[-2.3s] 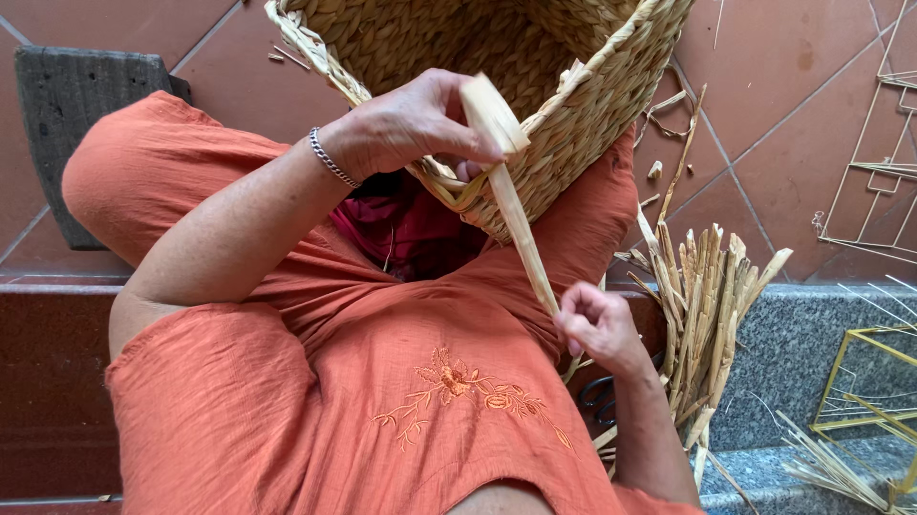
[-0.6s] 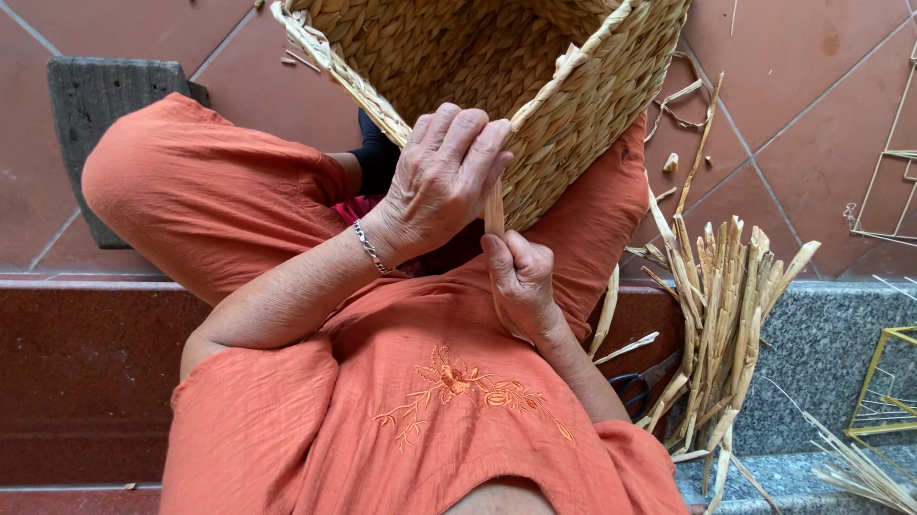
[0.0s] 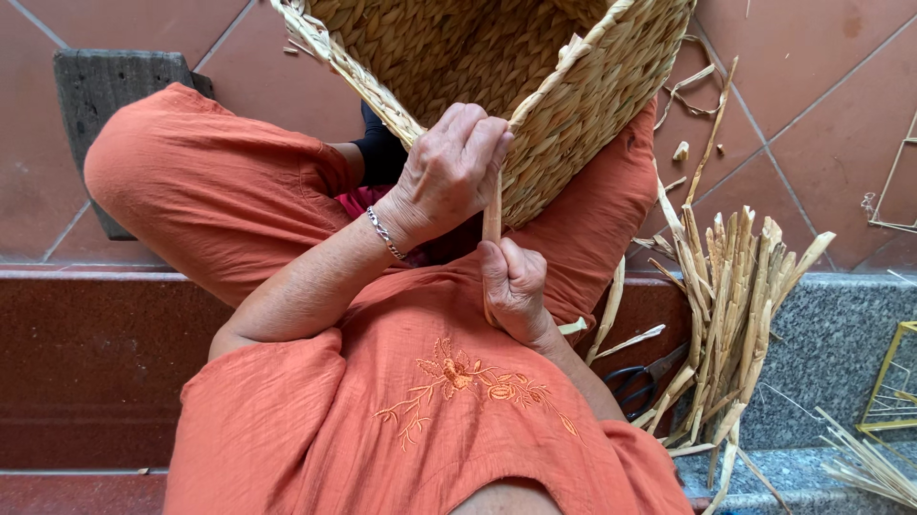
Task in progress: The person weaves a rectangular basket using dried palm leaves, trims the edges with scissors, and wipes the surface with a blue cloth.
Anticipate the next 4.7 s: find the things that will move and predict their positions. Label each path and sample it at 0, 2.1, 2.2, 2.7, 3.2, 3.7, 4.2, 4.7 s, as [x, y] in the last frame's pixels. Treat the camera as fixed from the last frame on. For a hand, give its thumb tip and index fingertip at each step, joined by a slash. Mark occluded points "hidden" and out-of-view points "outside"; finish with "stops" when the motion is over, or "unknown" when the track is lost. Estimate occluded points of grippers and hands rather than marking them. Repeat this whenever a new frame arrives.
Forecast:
rectangular woven basket: [494, 74] [501, 64] [498, 62] [493, 64] [496, 66] [490, 64] stops
flat dried palm leaf strip: [493, 222] [389, 75] [373, 67] [425, 66] [471, 90] [448, 74] [510, 228] [500, 238]
left hand: [508, 135]/[498, 129] outside [370, 78]/[387, 73] [438, 116]/[434, 81] [477, 141]/[469, 96] [468, 111]/[470, 108] [475, 156]/[482, 149] [485, 152]/[482, 139]
right hand: [482, 245]/[495, 270] [491, 172]/[508, 97] [488, 167]/[508, 92] [488, 167]/[542, 93] [482, 170]/[496, 148] [488, 178]/[492, 179] [573, 325]/[573, 323] [541, 292]/[549, 256]

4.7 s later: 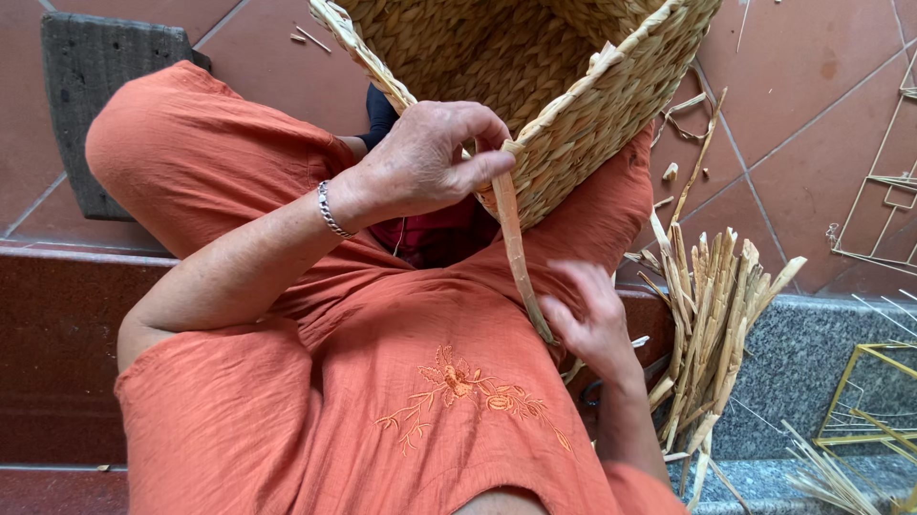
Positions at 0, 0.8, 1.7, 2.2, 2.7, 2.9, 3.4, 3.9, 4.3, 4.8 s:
flat dried palm leaf strip: [514, 246] [502, 233] [408, 164] [366, 86] [372, 87] [368, 88] [415, 81] [422, 87] [419, 79] [512, 201]
left hand: [508, 159]/[504, 146] [501, 173]/[500, 153] [404, 125]/[430, 118] outside outside/[278, 15] [406, 84]/[416, 85] [478, 132]/[474, 122] [493, 155]/[485, 136] [492, 145]/[494, 127] [469, 138]/[482, 127]
right hand: [544, 302]/[555, 266] [487, 256]/[505, 281] [495, 163]/[512, 111] [482, 181]/[511, 148] [471, 184]/[495, 161] [472, 185]/[495, 161] [474, 190]/[496, 165] [490, 179]/[509, 155] [494, 171]/[505, 154] [569, 301]/[569, 303]

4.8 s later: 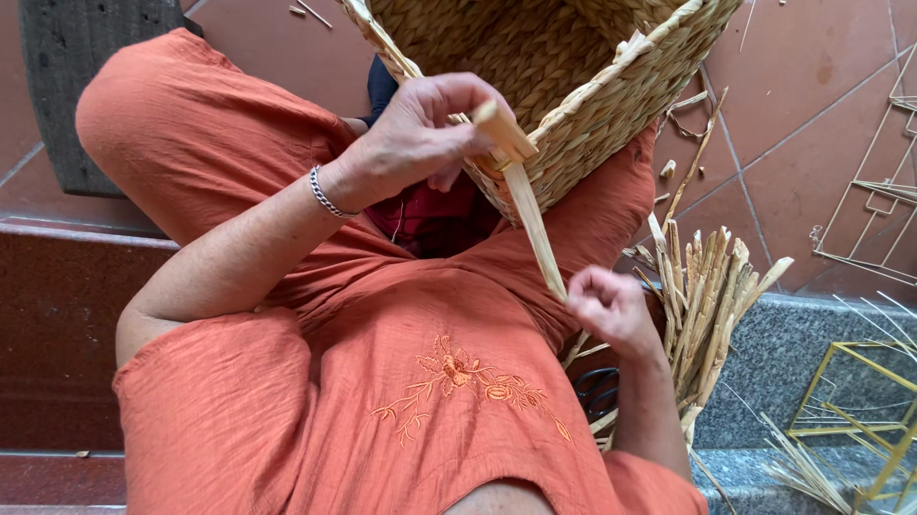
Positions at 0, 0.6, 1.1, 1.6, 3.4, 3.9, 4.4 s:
rectangular woven basket: [533, 74] [539, 76] [542, 78] [536, 68] [540, 57] [531, 55] [541, 61]
flat dried palm leaf strip: [523, 197] [527, 243] [510, 213] [446, 257] [597, 15] outside outside
left hand: [488, 131]/[501, 120] [513, 176]/[512, 146] [513, 176]/[503, 148] [495, 202]/[508, 155] [615, 0]/[613, 53] unknown
right hand: [573, 299]/[572, 302] [536, 247]/[528, 226] [493, 231]/[506, 254] [474, 280]/[488, 273] [730, 62]/[774, 1] [722, 49]/[735, 13] [741, 42]/[754, 12]

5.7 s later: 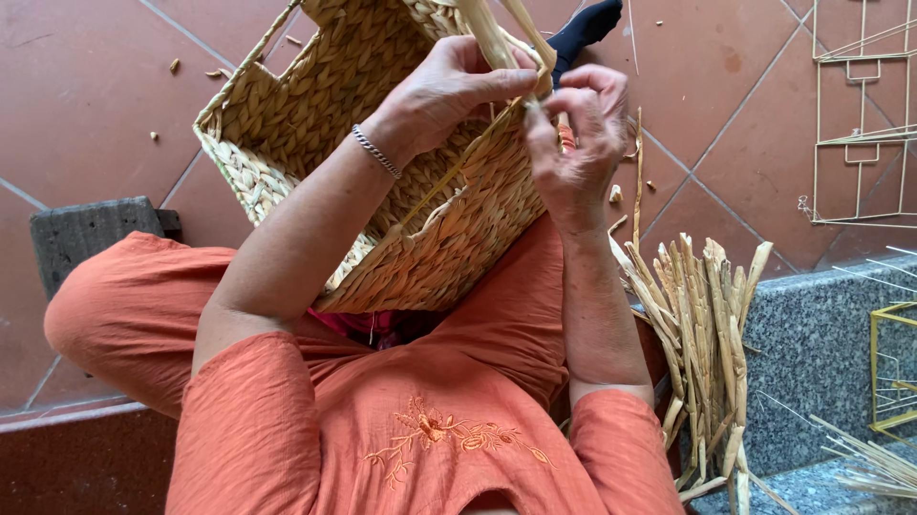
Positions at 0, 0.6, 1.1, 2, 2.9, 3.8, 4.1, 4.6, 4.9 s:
flat dried palm leaf strip: [494, 36] [541, 172] [540, 203] [389, 45] [462, 44] [495, 43] [499, 51] [536, 193] [525, 181]
left hand: [524, 82]/[527, 68] [522, 97]/[534, 87] [526, 116]/[525, 95] [456, 56]/[478, 74] outside/[397, 12] [517, 89]/[517, 73] [510, 113]/[516, 76] [516, 120]/[522, 97] [512, 128]/[499, 124]
right hand: [539, 108]/[552, 111] [555, 278]/[558, 274] [542, 179]/[539, 208] [550, 99]/[544, 63] [538, 112]/[551, 70] [523, 126]/[541, 100] [552, 133]/[555, 134] [555, 295]/[555, 290] [531, 220]/[522, 210]

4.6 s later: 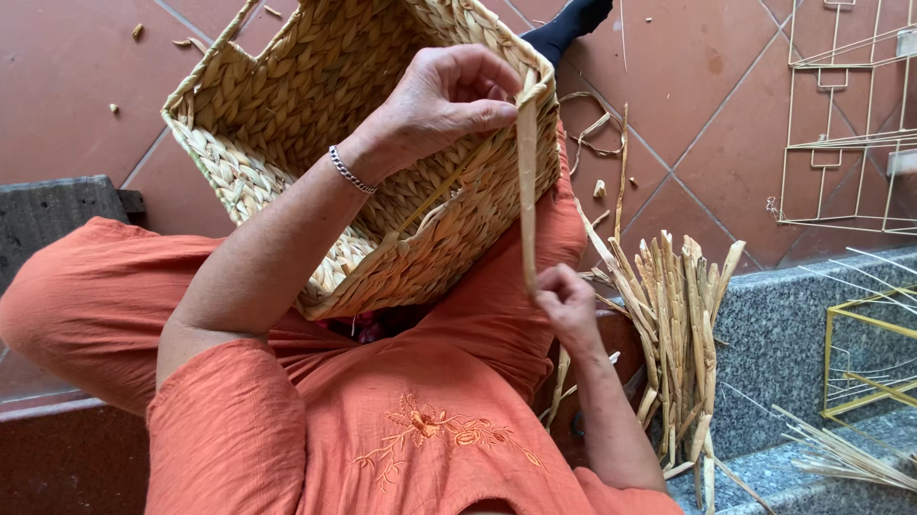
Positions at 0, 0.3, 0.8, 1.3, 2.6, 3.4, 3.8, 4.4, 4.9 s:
flat dried palm leaf strip: [526, 186] [520, 174] [524, 218] [416, 68] [460, 57] [480, 58] [527, 147] [509, 214] [500, 221]
left hand: [511, 112]/[516, 89] [507, 120]/[494, 115] [500, 139]/[496, 117] [455, 65]/[473, 88] [483, 108]/[487, 90] [490, 122]/[502, 93] [497, 133]/[497, 76] [492, 138]/[504, 104] [497, 167]/[506, 130]
right hand: [542, 288]/[541, 283] [522, 214]/[512, 203] [520, 231]/[520, 255] [531, 104]/[551, 48] [510, 141]/[554, 75] [506, 139]/[513, 136] [585, 232]/[589, 239] [556, 255]/[529, 237] [488, 238]/[483, 257]

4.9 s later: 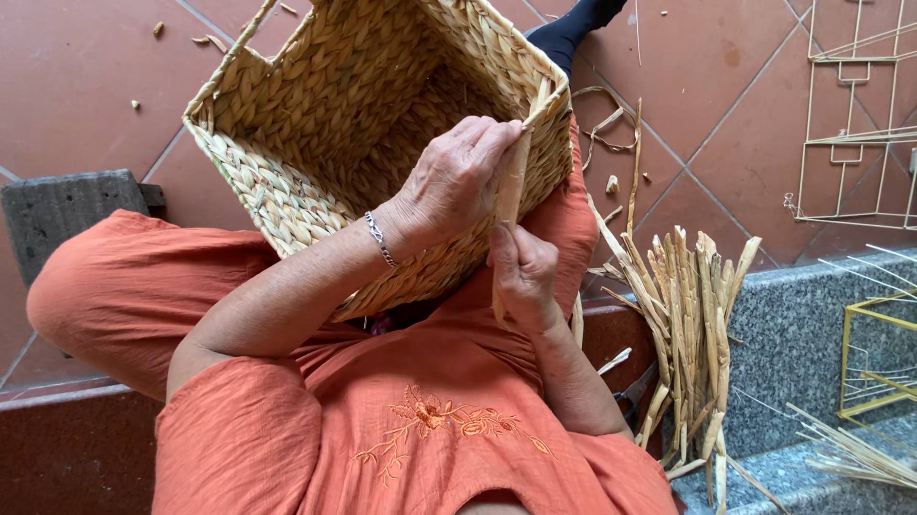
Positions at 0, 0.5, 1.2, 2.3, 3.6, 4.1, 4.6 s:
flat dried palm leaf strip: [507, 215] [486, 235] [424, 88] [480, 96] [490, 198] [487, 219] [479, 209]
left hand: [505, 160]/[515, 123] [505, 145]/[511, 117] [408, 59]/outside [493, 141]/[501, 114] [489, 162]/[491, 108] [483, 171]/[489, 119] [480, 201]/[482, 165]
right hand: [495, 232]/[490, 251] [516, 247]/[513, 256] [506, 159]/[568, 63] [495, 155]/[525, 140] [501, 250]/[501, 216] [477, 234]/[483, 251] [463, 256]/[492, 278]

